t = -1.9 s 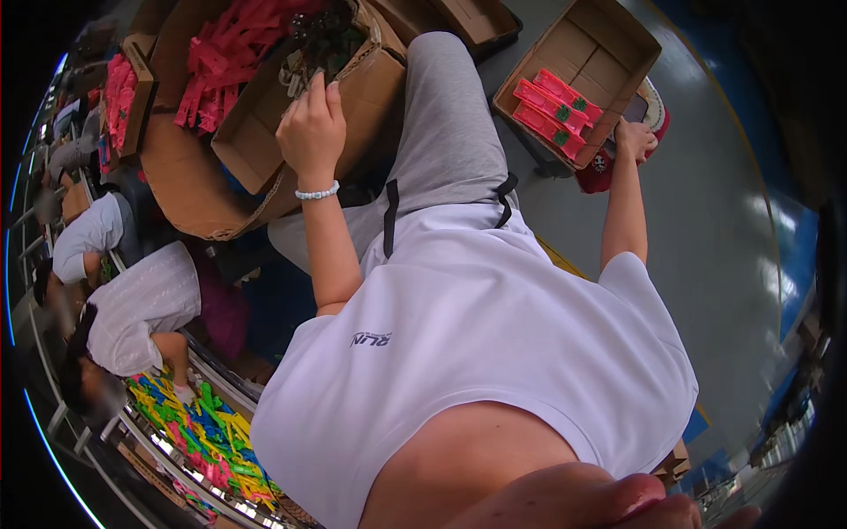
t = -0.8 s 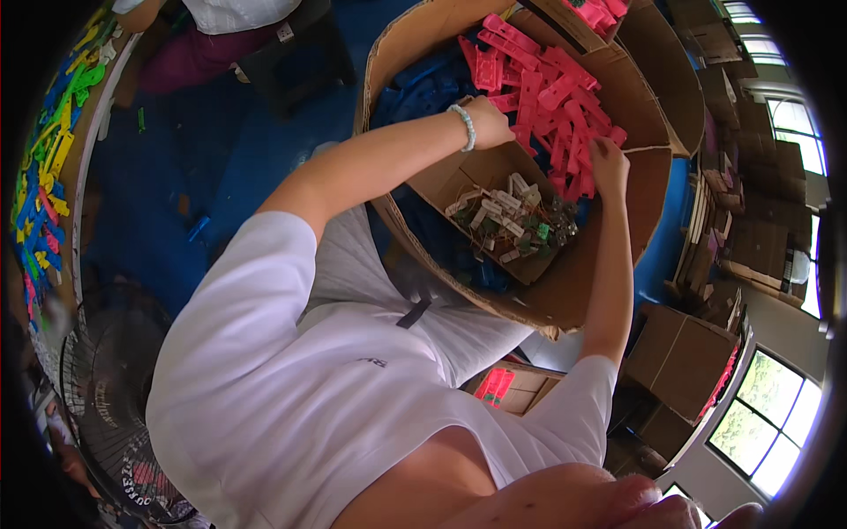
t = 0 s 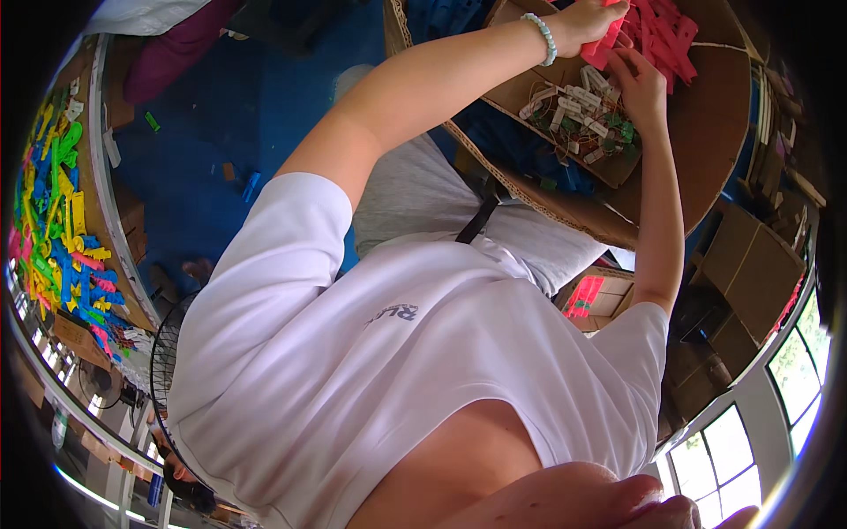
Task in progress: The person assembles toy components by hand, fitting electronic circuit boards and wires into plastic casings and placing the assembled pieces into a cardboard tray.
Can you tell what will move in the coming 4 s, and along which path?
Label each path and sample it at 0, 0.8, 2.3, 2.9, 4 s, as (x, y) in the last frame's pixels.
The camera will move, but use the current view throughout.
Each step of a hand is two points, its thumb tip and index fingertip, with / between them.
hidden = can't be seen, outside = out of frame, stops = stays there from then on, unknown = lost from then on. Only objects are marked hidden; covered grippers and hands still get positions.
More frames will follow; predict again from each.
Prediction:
pink plastic casing: (603, 38) (631, 13) (673, 31) (694, 56) (677, 21)
green circuit board with wires: hidden (700, 104) (655, 47) (672, 62) (673, 34)
left hand: outside/(626, 18) (651, 47)/(638, 31) (668, 13)/(679, 12) (685, 61)/(695, 33) (675, 23)/outside
right hand: (613, 54)/(612, 55) (711, 112)/(717, 105) (676, 62)/(670, 53) (682, 67)/(682, 61) (627, 75)/(634, 60)

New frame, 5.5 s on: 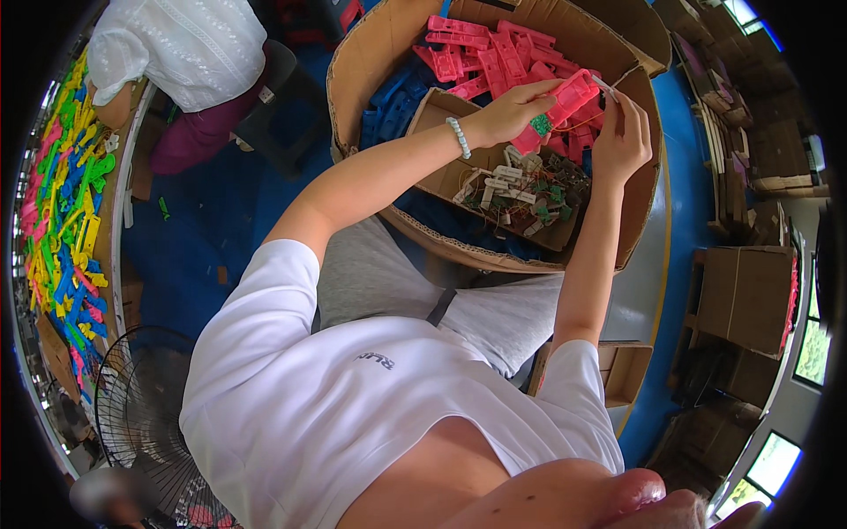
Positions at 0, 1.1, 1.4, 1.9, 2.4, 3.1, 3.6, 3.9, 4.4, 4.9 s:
pink plastic casing: (553, 111) (567, 124) (562, 115) (562, 100) (562, 111) (537, 82) (526, 82) (556, 139) (635, 351) (576, 381)
green circuit board with wires: (541, 124) (549, 135) (547, 128) (544, 117) (538, 128) (524, 103) (518, 96) (564, 152) (619, 365) (573, 393)
left hand: (558, 101)/(573, 88) (561, 105)/(585, 109) (563, 97)/(569, 77) (552, 89)/(559, 76) (549, 106)/(554, 83) (531, 71)/(529, 54) (520, 63)/(526, 56) (561, 111)/(577, 108) (553, 187)/(563, 175) (540, 123)/(545, 119)
right hand: (613, 98)/(620, 93) (604, 102)/(606, 91) (582, 101)/(579, 89) (558, 118)/(561, 88) (575, 103)/(581, 87) (552, 108)/(553, 93) (526, 122)/(528, 108) (544, 156)/(568, 143) (617, 357)/(629, 359) (576, 396)/(582, 392)

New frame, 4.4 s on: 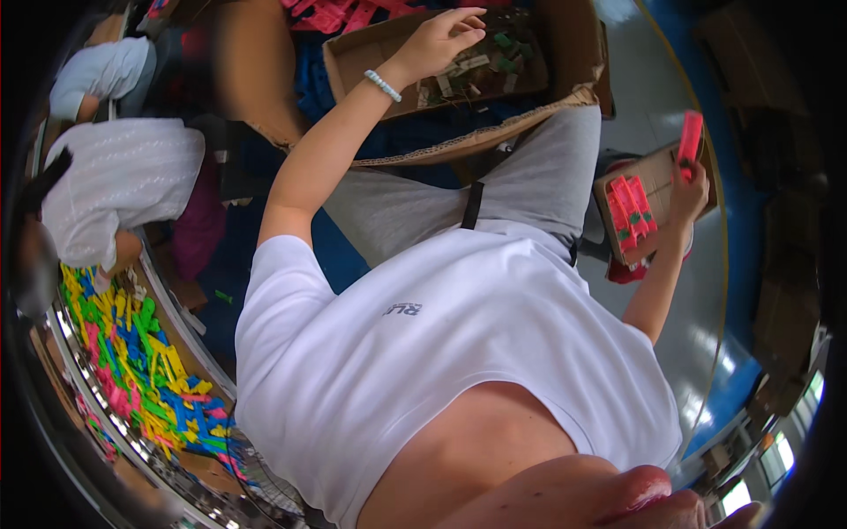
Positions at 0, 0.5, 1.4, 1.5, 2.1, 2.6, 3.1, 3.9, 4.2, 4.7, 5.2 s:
pink plastic casing: (688, 148) (654, 208) (641, 199) (641, 199) (641, 199) hidden hidden hidden hidden hidden hidden
green circuit board with wires: (686, 172) (661, 222) (629, 213) (629, 213) hidden hidden hidden hidden hidden hidden hidden
left hand: (481, 31)/(485, 16) outside outside outside outside outside outside outside outside outside outside
right hand: (677, 164)/(690, 161) (664, 223)/(668, 217) (470, 11)/outside outside (504, 10)/(513, 3) outside outside outside outside outside outside

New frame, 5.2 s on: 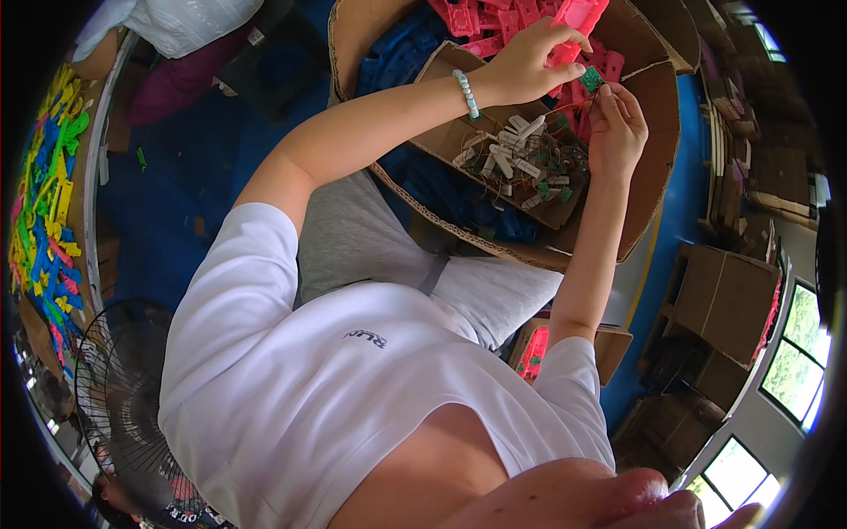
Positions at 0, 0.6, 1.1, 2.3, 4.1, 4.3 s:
pink plastic casing: (573, 26) (576, 60) (583, 58) (582, 46) (581, 91) (590, 92)
green circuit board with wires: (590, 79) (560, 76) (571, 77) (577, 60) (559, 104) (565, 103)
left hand: (583, 73)/(582, 57) (565, 53)/(586, 37) (571, 65)/(587, 36) (580, 39)/(584, 12) (576, 81)/(576, 69) (579, 86)/(580, 66)
right hand: (607, 91)/(607, 83) (576, 79)/(576, 73) (587, 81)/(589, 76) (580, 95)/(579, 74) (600, 90)/(601, 71) (601, 85)/(603, 73)

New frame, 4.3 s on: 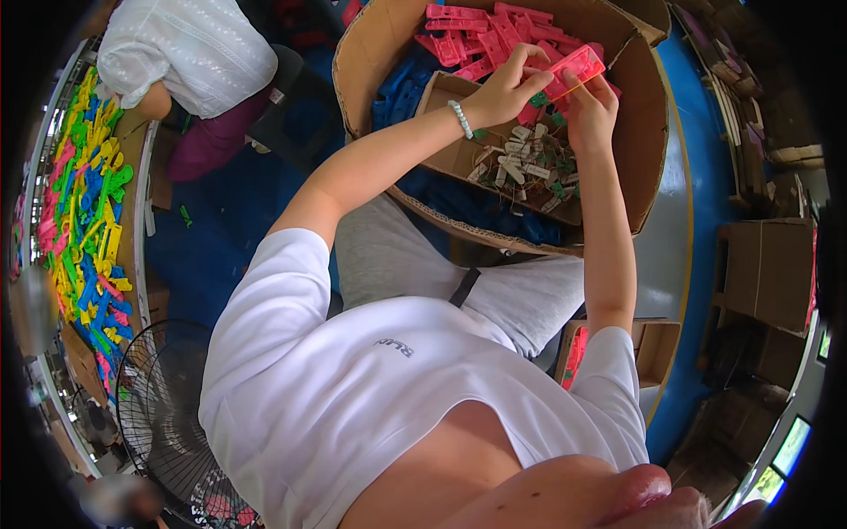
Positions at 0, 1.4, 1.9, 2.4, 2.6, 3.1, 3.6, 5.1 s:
pink plastic casing: (561, 82) (613, 371) (616, 356) (616, 356) hidden hidden hidden hidden
green circuit board with wires: (540, 98) (609, 384) (615, 369) (615, 369) hidden hidden hidden hidden
pink plastic casing: hidden hidden hidden (531, 59) (521, 54) (490, 39) (510, 34) (539, 62)
left hand: (548, 80)/(545, 62) (561, 125)/(565, 118) (577, 94)/(577, 87) (507, 53)/(519, 53) (501, 29)/(497, 23) (517, 45)/(507, 22) (531, 71)/(532, 62) (530, 63)/(536, 44)
right hand: (568, 72)/(568, 61) (620, 363)/(621, 361) (655, 339)/(660, 335) (575, 117)/(578, 114) (559, 126)/(567, 124) (558, 76)/(556, 69) (545, 77)/(545, 69) (551, 81)/(551, 77)

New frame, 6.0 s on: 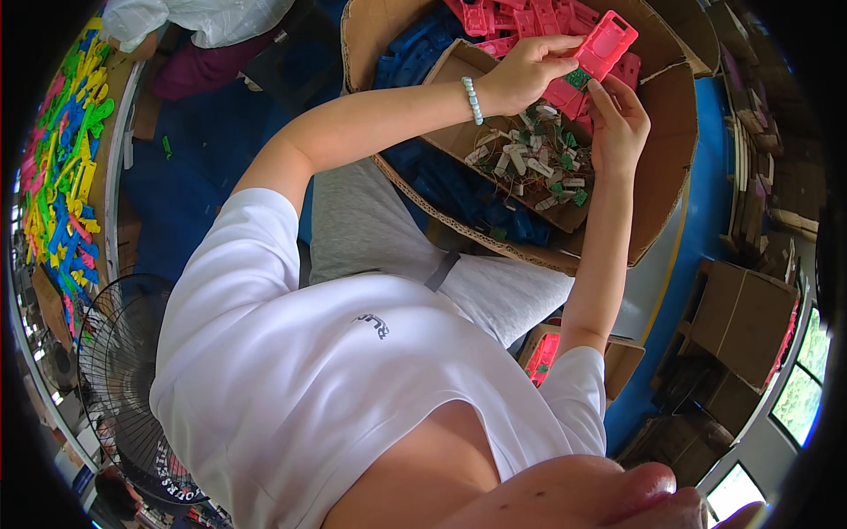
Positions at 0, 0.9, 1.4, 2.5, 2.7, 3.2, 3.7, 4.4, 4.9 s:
pink plastic casing: (590, 63) (542, 22) (575, 75) (593, 109) (592, 112) (587, 86) (630, 130) (619, 356) (606, 337)
green circuit board with wires: (577, 78) (542, 33) (571, 88) (575, 117) (571, 119) (564, 97) (607, 136) (607, 359) (601, 346)
left hand: (577, 64)/(590, 43) (544, 14)/outside (580, 72)/(595, 60) (592, 90)/(610, 98) (593, 88)/(614, 106) (581, 72)/(586, 65) (637, 122)/(650, 94) (628, 207)/(645, 192) (584, 152)/(592, 140)
right hand: (594, 83)/(599, 73) (574, 106)/(580, 86) (647, 100)/(654, 95) (639, 95)/(650, 77) (639, 95)/(644, 82) (608, 89)/(609, 67) (657, 122)/(674, 108) (632, 354)/(638, 350) (616, 335)/(621, 323)

